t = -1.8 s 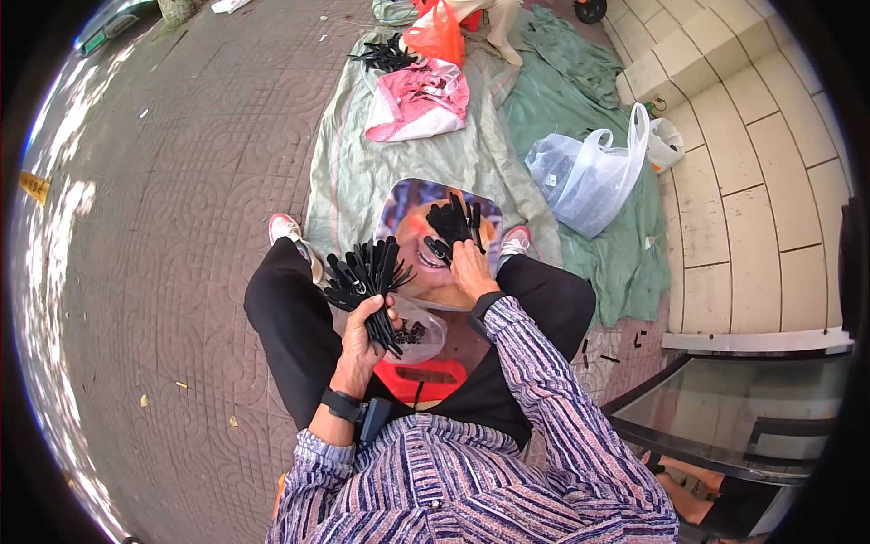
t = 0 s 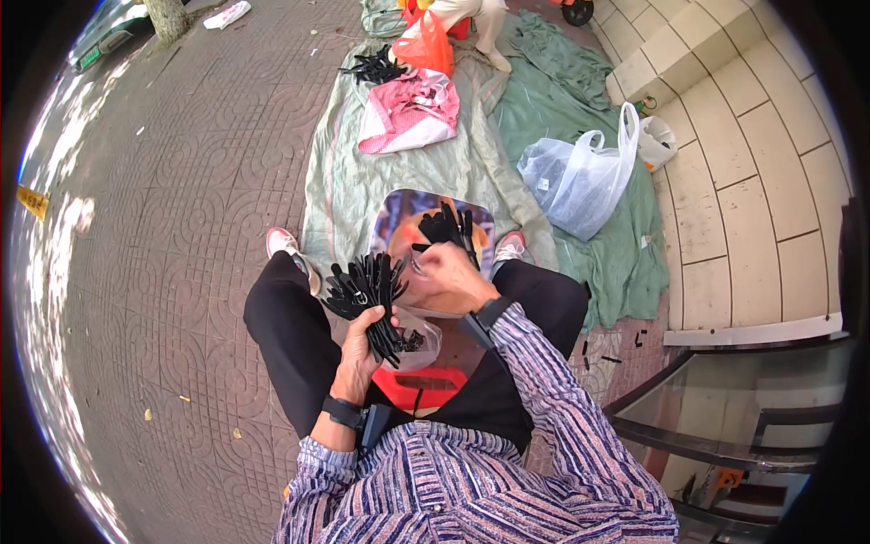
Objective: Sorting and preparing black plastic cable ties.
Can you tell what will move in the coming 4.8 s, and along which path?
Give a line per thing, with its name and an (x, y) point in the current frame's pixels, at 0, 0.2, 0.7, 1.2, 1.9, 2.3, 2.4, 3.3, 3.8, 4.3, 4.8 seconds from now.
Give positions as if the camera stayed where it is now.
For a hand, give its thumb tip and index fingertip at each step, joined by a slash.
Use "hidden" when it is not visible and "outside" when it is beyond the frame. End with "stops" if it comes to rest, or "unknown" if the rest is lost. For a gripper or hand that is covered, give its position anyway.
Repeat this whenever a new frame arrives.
single black strap: hidden hidden (437, 284) (411, 298) hidden hidden hidden hidden hidden hidden hidden
left hand: (380, 307)/(390, 306) (380, 307)/(390, 306) (380, 305)/(392, 302) (398, 311)/(409, 309) (386, 309)/(398, 313) (380, 306)/(393, 309) (378, 304)/(390, 306) (380, 303)/(387, 298) (379, 306)/(390, 304) (382, 307)/(395, 307) (386, 305)/(393, 299)
right hand: (425, 271)/(428, 260) (456, 254)/(457, 240) (434, 272)/(440, 274) (410, 310)/(422, 307) (458, 249)/(472, 242) (470, 246)/(475, 245) (475, 244)/(480, 243) (396, 295)/(398, 288) (472, 244)/(481, 236) (465, 235)/(474, 227) (397, 290)/(393, 286)

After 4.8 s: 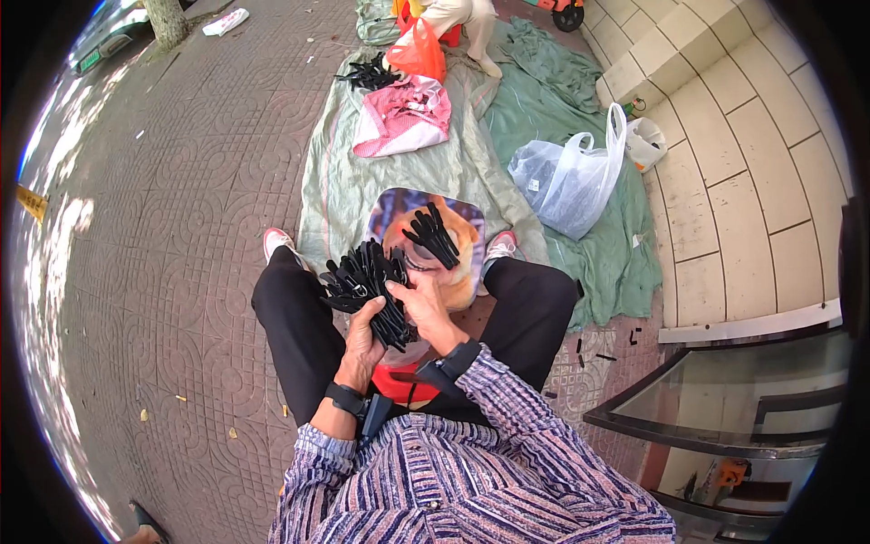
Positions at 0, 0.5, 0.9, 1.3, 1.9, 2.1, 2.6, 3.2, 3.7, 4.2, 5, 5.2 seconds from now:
single black strap: hidden hidden hidden hidden hidden hidden hidden (427, 245) (427, 245) (427, 245) (436, 260) (409, 287)
right hand: (389, 285)/(385, 281) (374, 279)/(390, 286) (443, 241)/(451, 237) (447, 247)/(451, 235) (403, 291)/(402, 281) (396, 302)/(396, 295) (450, 241)/(451, 234) (449, 244)/(455, 232) (404, 297)/(406, 277) (399, 282)/(400, 277) (434, 274)/(437, 270) (413, 300)/(417, 298)

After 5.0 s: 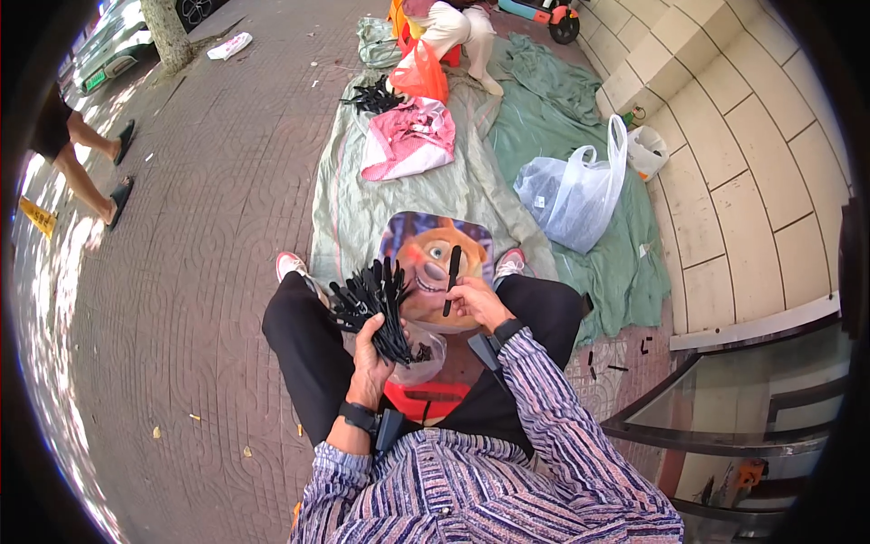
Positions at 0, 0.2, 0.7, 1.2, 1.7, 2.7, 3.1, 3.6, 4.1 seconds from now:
large bundle of black straps: (374, 302) (385, 301) (410, 303) (417, 262) (419, 255) (411, 259) (418, 260) (428, 261) (429, 273)
single black strap: (451, 279) (425, 306) hidden hidden hidden hidden hidden hidden hidden
left hand: (382, 313)/(395, 310) (396, 316)/(405, 308) (423, 324)/(430, 311) (424, 277)/(429, 277) (414, 282)/(409, 244) (422, 285)/(433, 265) (423, 285)/(438, 261) (422, 284)/(433, 255) (424, 291)/(416, 252)
right hand: (449, 292)/(452, 289) (429, 318)/(433, 316) (432, 321)/(439, 324) (439, 283)/(441, 279) (486, 247)/(487, 242) (407, 240)/(416, 216) (422, 241)/(424, 235) stops

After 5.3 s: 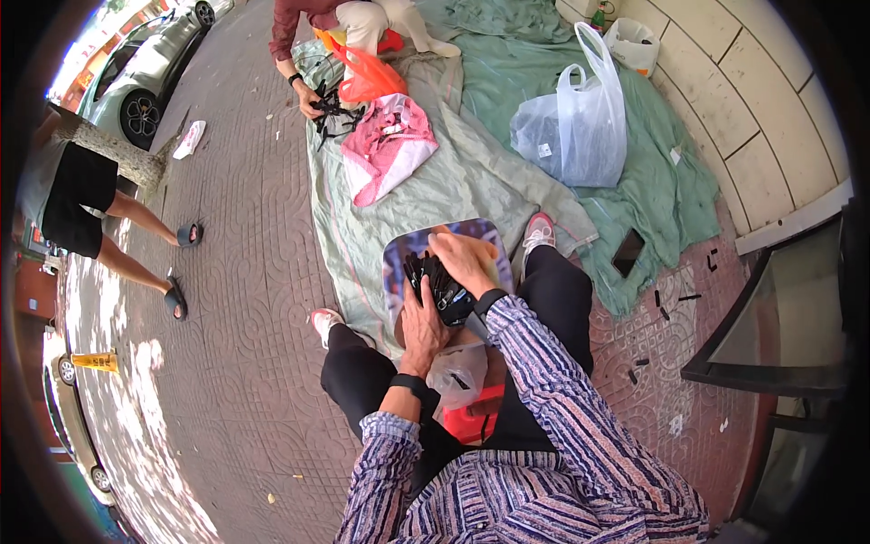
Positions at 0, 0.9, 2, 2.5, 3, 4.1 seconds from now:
left hand: (458, 318)/(423, 275) (439, 314)/(422, 271) (462, 320)/(417, 270) (466, 323)/(424, 272) (463, 328)/(429, 281) (405, 321)/(402, 313)
right hand: (428, 243)/(428, 251) (450, 263)/(447, 256) (492, 286)/(499, 279) (475, 297)/(488, 285) (486, 301)/(504, 286) (494, 351)/(497, 345)

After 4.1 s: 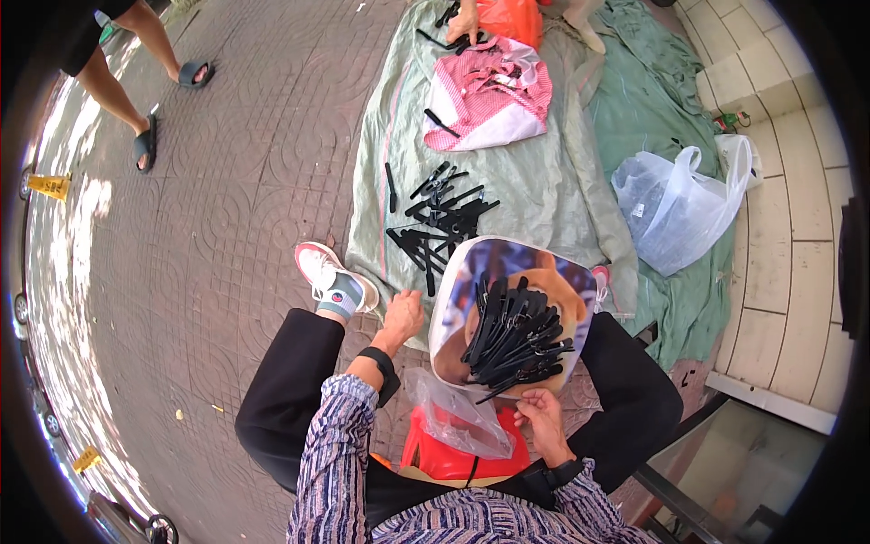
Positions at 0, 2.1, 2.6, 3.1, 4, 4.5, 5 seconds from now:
small bunch of black straps: hidden (415, 521) (410, 505) (435, 462) (464, 454) (465, 454) (458, 449)
left hand: (419, 307)/(418, 294) (381, 526)/(391, 509) (424, 521)/(443, 494) (436, 448)/(441, 439) (443, 433)/(462, 437) (437, 440)/(447, 442) (439, 433)/(445, 419)
right hand: (520, 404)/(524, 398) (464, 513)/(467, 520) (462, 506)/(457, 494) (479, 463)/(472, 449) (485, 456)/(484, 455) (518, 442)/(509, 434) (485, 470)/(478, 461)

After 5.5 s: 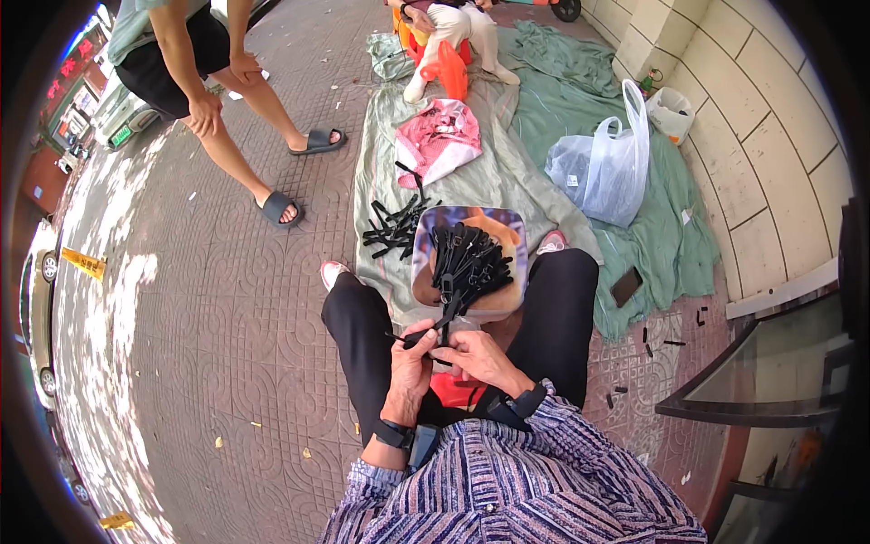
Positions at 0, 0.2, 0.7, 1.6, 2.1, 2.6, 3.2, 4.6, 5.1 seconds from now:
small bunch of black straps: (438, 328) (443, 323) (453, 324) (462, 331) (453, 326) (439, 343) (368, 284) hidden hidden
left hand: (433, 334)/(431, 323) (440, 329)/(438, 321) (446, 336)/(442, 321) (425, 335)/(435, 313) (460, 357)/(464, 352) (449, 357)/(462, 354) (376, 289)/(382, 288) (398, 279)/(398, 277) (380, 259)/(380, 237)
right hand: (439, 352)/(450, 357) (439, 352)/(448, 355) (450, 320)/(445, 325) (464, 317)/(463, 326) (447, 328)/(448, 333) (431, 347)/(443, 351) (577, 283)/(577, 270) (576, 274)/(579, 274) (569, 271)/(574, 270)

